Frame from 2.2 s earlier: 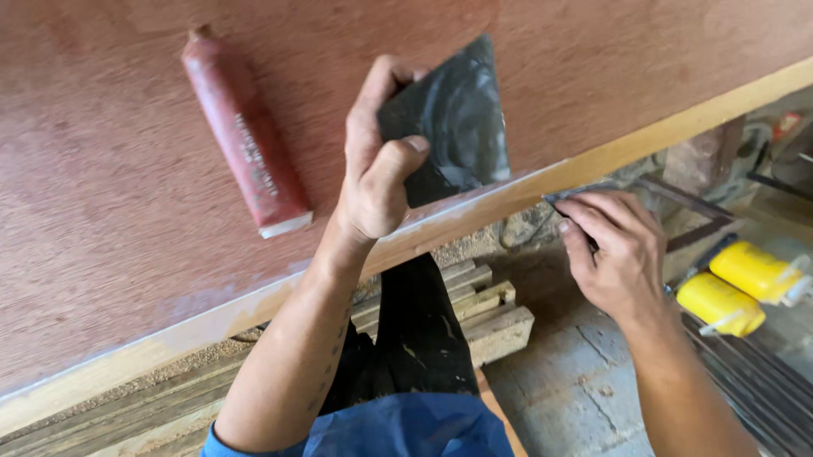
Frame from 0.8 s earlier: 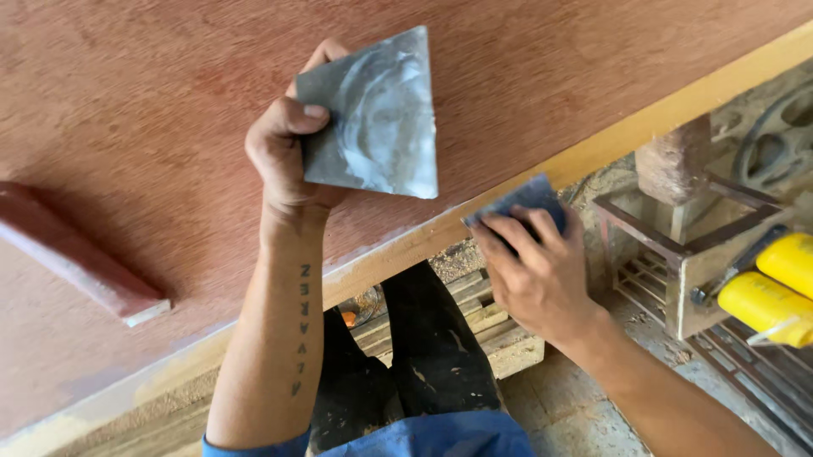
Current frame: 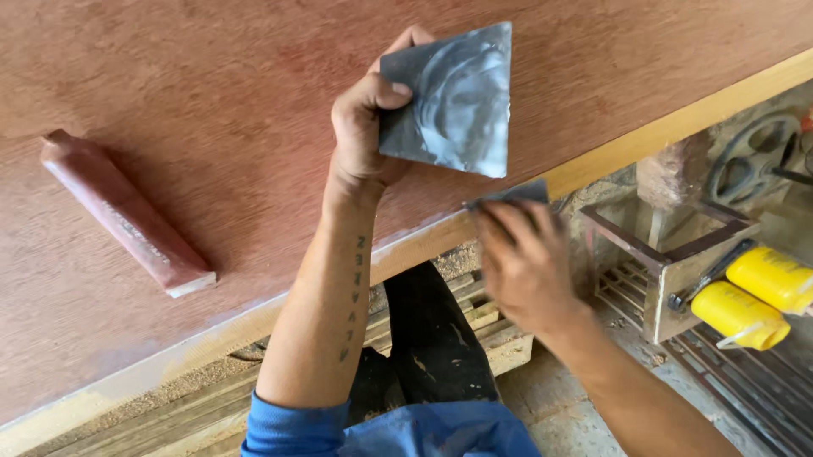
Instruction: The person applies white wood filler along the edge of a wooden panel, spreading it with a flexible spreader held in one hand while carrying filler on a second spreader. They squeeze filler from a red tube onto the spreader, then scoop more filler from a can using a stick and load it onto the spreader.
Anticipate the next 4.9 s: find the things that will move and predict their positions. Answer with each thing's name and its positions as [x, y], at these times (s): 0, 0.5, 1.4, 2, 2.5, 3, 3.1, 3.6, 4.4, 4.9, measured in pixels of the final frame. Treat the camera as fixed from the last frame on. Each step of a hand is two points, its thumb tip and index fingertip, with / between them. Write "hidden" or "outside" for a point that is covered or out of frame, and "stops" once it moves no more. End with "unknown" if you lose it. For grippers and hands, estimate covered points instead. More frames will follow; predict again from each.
large metal spreader with swirled filler smears: [451, 102] [457, 101] [430, 155] [343, 304] [264, 338] [118, 450] outside outside outside outside
small dark metal spreader: [511, 206] [516, 226] [518, 266] [430, 331] [382, 377] outside outside outside outside outside
left hand: [397, 92]/[432, 62] [400, 90]/[437, 53] [381, 171]/[397, 122] [310, 297]/[308, 266] [219, 338]/[212, 302] [67, 454]/[46, 441] outside outside outside outside
right hand: [478, 246]/[476, 215] [489, 251]/[476, 221] [506, 276]/[497, 253] [432, 364]/[429, 317] [407, 390]/[381, 352] outside outside outside/[692, 429] outside outside/[549, 456]

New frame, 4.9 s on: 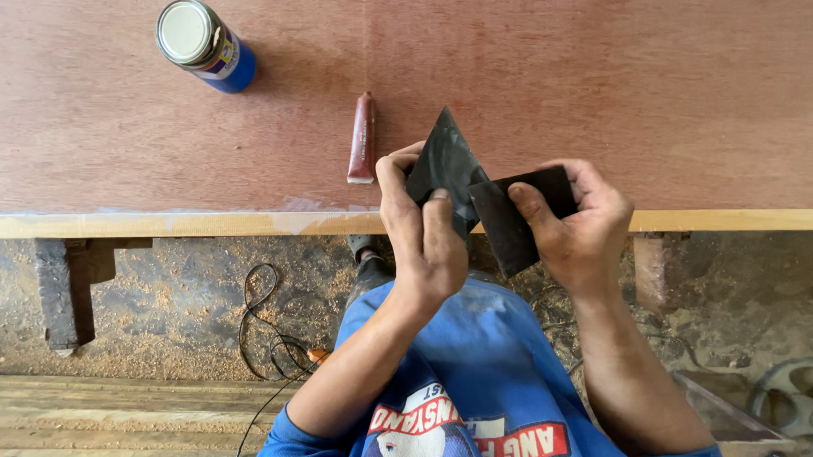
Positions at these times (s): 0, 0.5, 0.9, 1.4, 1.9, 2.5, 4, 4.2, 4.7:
large metal spreader with swirled filler smears: [446, 173] [444, 173] [453, 203] [460, 227] [454, 204] [448, 189] [442, 171] [441, 170] [450, 165]
small dark metal spreader: [521, 218] [495, 234] [550, 186] [545, 199] [533, 238] [518, 167] [554, 173] [550, 188] [508, 234]
left hand: [436, 195]/[430, 157] [430, 198]/[418, 155] [423, 192]/[429, 157] [433, 201]/[448, 188] [428, 172]/[437, 155] [458, 169]/[468, 197] [425, 174]/[388, 100] [425, 168]/[425, 155] [434, 161]/[434, 153]
right hand: [517, 185]/[535, 178] [490, 207]/[508, 197] [547, 157]/[564, 138] [530, 180]/[543, 161] [518, 229]/[528, 210] [545, 143]/[549, 143] [582, 174]/[594, 169] [571, 191]/[588, 186] [522, 239]/[544, 232]

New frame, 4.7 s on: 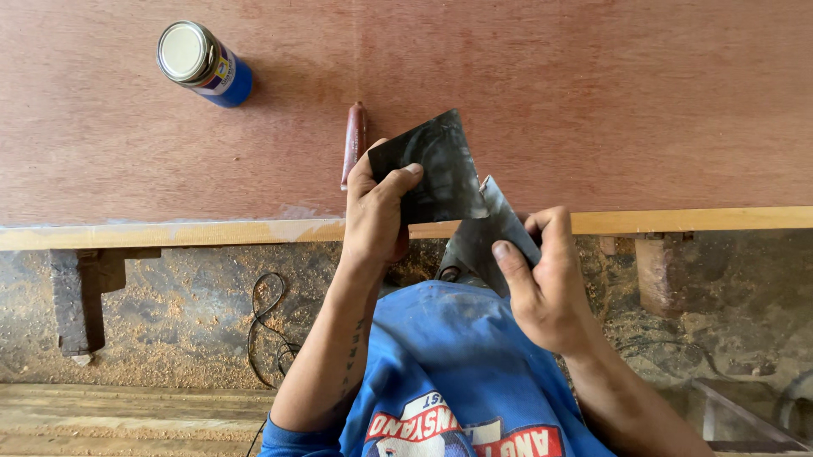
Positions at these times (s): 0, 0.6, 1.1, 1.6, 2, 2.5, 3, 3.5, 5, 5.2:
large metal spreader with swirled filler smears: [432, 170] [436, 197] [444, 222] [341, 232] [188, 326] [43, 353] outside [24, 332] [65, 341] [64, 340]
small dark metal spreader: [490, 237] [570, 239] [542, 245] [432, 279] [274, 293] [58, 296] [50, 271] [60, 263] [81, 259] [71, 258]
left hand: [416, 167]/[415, 159] [410, 184]/[412, 145] [420, 207]/[412, 165] [322, 220]/[324, 204] [169, 333]/[172, 317] [21, 364]/[22, 356] outside [13, 329]/[23, 329] [52, 334]/[75, 327] [52, 334]/[74, 326]
right hand: [504, 242]/[527, 235] [571, 222]/[582, 204] [524, 232]/[532, 206] [424, 267]/[428, 243] [273, 282]/[290, 279] [55, 268]/[68, 276] [41, 273]/[57, 259] [53, 272]/[64, 256] [68, 277]/[73, 260] [64, 273]/[67, 253]

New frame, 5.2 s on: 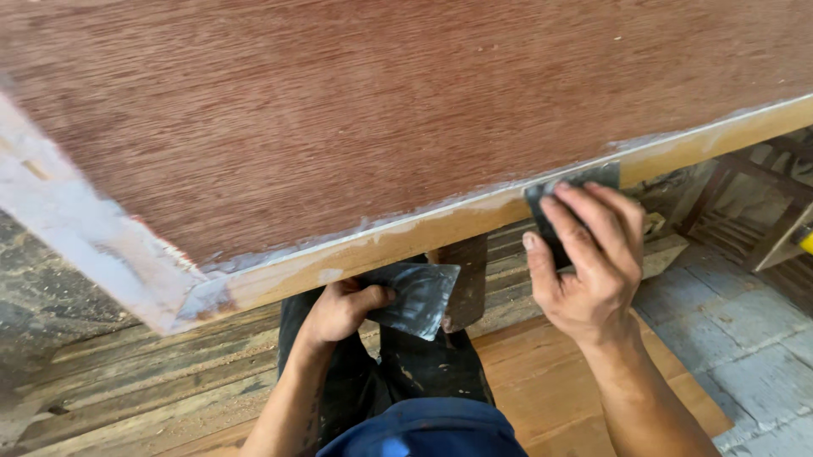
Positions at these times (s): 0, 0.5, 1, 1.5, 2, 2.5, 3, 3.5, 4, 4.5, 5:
large metal spreader with swirled filler smears: [413, 297] [389, 297] [346, 303] [348, 302] [355, 300] [361, 296] [349, 294] [346, 294] [370, 287] [400, 279] [400, 274]
small dark metal spreader: [570, 207] [500, 240] [435, 249] [441, 250] [466, 246] [474, 239] [461, 253] [473, 215] [474, 166] [476, 149] [479, 148]
left hand: [388, 296]/[398, 275] [358, 298]/[365, 280] [316, 301]/[318, 297] [313, 299]/[321, 291] [326, 295]/[333, 283] [334, 295]/[343, 281] [324, 292]/[332, 269] [322, 293]/[329, 272] [351, 292]/[347, 292] [381, 283]/[373, 289] [382, 280]/[378, 283]
right hand: [529, 230]/[541, 198] [468, 254]/[477, 219] [405, 271]/[409, 236] [413, 270]/[418, 235] [437, 261]/[439, 227] [443, 258]/[445, 227] [436, 268]/[435, 236] [442, 249]/[437, 218] [459, 230]/[437, 208] [467, 217]/[444, 195] [470, 216]/[447, 198]

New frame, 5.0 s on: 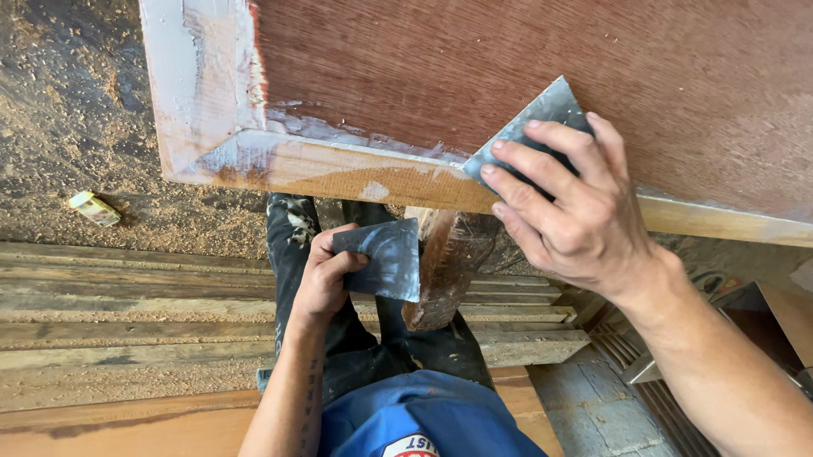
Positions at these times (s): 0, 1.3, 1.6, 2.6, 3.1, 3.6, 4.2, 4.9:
small dark metal spreader: [537, 142] [559, 147] [560, 143] [575, 157] [569, 163] [468, 112] [390, 72] [485, 111]
left hand: [361, 259]/[356, 261] [361, 259]/[360, 257] [361, 258]/[361, 254] [358, 260]/[361, 253] [354, 261]/[358, 255] [372, 251]/[384, 230] [348, 256]/[351, 247] [352, 259]/[356, 251]
right hand: [499, 206]/[490, 179] [513, 204]/[510, 183] [512, 206]/[508, 180] [521, 209]/[523, 184] [520, 212]/[522, 188] [433, 180]/[424, 145] [369, 163]/[349, 129] [454, 188]/[437, 154]

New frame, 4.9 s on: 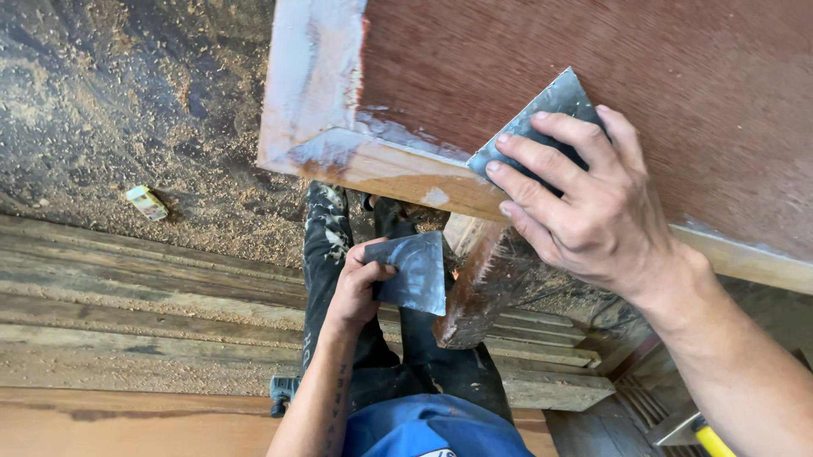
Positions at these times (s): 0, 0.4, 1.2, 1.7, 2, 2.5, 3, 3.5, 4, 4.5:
large metal spreader with swirled filler smears: [409, 270] [412, 273] [414, 275] [351, 307] [325, 120] outside outside outside outside outside
small dark metal spreader: [545, 136] [581, 159] [661, 222] [654, 257] [608, 265] [525, 258] [541, 260] [490, 248] [451, 236] [481, 246]
left hand: [389, 272]/[394, 264] [391, 274]/[398, 264] [389, 275]/[401, 257] [317, 304]/[323, 292] [284, 91]/[257, 115] outside outside outside outside outside
right hand: [506, 207]/[494, 173] [531, 222]/[526, 193] [622, 247]/[635, 219] [654, 258]/[662, 241] [597, 254]/[612, 249] [498, 236]/[533, 244] [528, 254]/[555, 248] [447, 220]/[513, 222] [395, 203]/[476, 203] [430, 215]/[496, 215]

